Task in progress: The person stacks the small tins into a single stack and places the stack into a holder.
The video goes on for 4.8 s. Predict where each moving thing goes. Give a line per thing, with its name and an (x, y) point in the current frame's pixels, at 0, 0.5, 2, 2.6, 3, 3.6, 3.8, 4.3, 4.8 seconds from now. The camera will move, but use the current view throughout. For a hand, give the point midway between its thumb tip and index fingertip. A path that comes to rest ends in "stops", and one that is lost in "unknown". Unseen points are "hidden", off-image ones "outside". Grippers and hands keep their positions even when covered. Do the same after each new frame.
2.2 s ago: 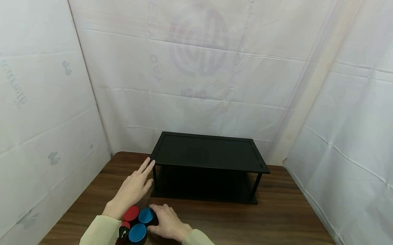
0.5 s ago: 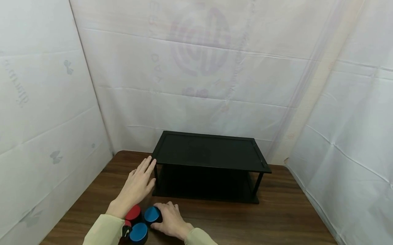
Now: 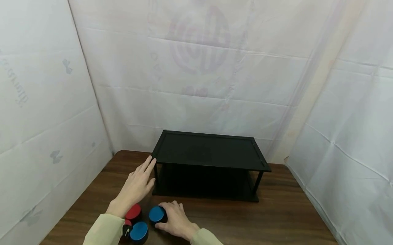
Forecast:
small round tin with blue lid: (157, 215) (165, 215) (183, 211) (190, 210) (194, 207) (199, 207) (201, 207) (204, 208) (204, 208)
right hand: (151, 217) (158, 216) (177, 212) (183, 210) (187, 208) (193, 208) (195, 207) (198, 208) (199, 209)

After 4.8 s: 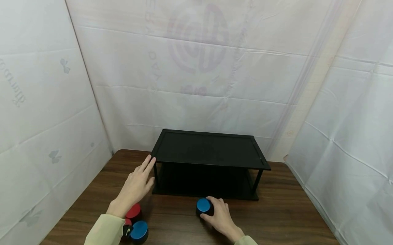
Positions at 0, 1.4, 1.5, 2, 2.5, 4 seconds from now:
left hand: (148, 168) (149, 168) (149, 168) (149, 169) (146, 180) (131, 223)
right hand: (198, 207) (199, 209) (199, 209) (201, 208) (204, 208) (239, 187)

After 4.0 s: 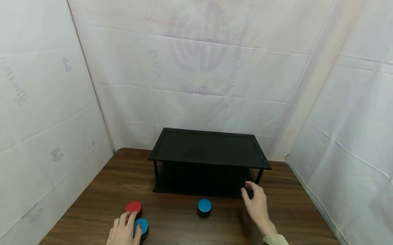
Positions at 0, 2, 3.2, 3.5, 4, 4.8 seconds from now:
small round tin with red lid: (128, 223) (128, 223) hidden (124, 226) (127, 224) (140, 214)
left hand: (132, 221) (119, 231) unknown
right hand: (239, 186) (259, 170) stops

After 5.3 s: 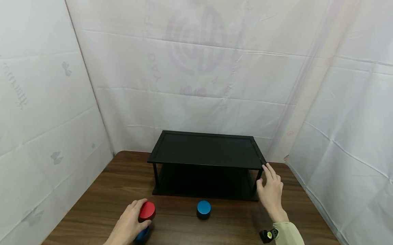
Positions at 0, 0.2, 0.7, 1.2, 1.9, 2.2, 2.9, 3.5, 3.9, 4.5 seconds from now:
small round tin with red lid: (147, 212) (150, 210) (156, 209) (160, 206) (167, 204) (170, 203) (175, 202) (181, 203) (185, 203) (191, 203)
left hand: (144, 213) (147, 212) (153, 210) (157, 208) (164, 205) (166, 204) (171, 203) (177, 204) (182, 205) (187, 204)

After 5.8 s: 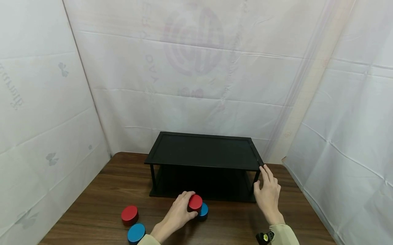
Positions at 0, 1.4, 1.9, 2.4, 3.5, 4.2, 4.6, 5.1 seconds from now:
left hand: (192, 205) (197, 205) (198, 206) (199, 207) (191, 206) (186, 206) (182, 207) (177, 209)

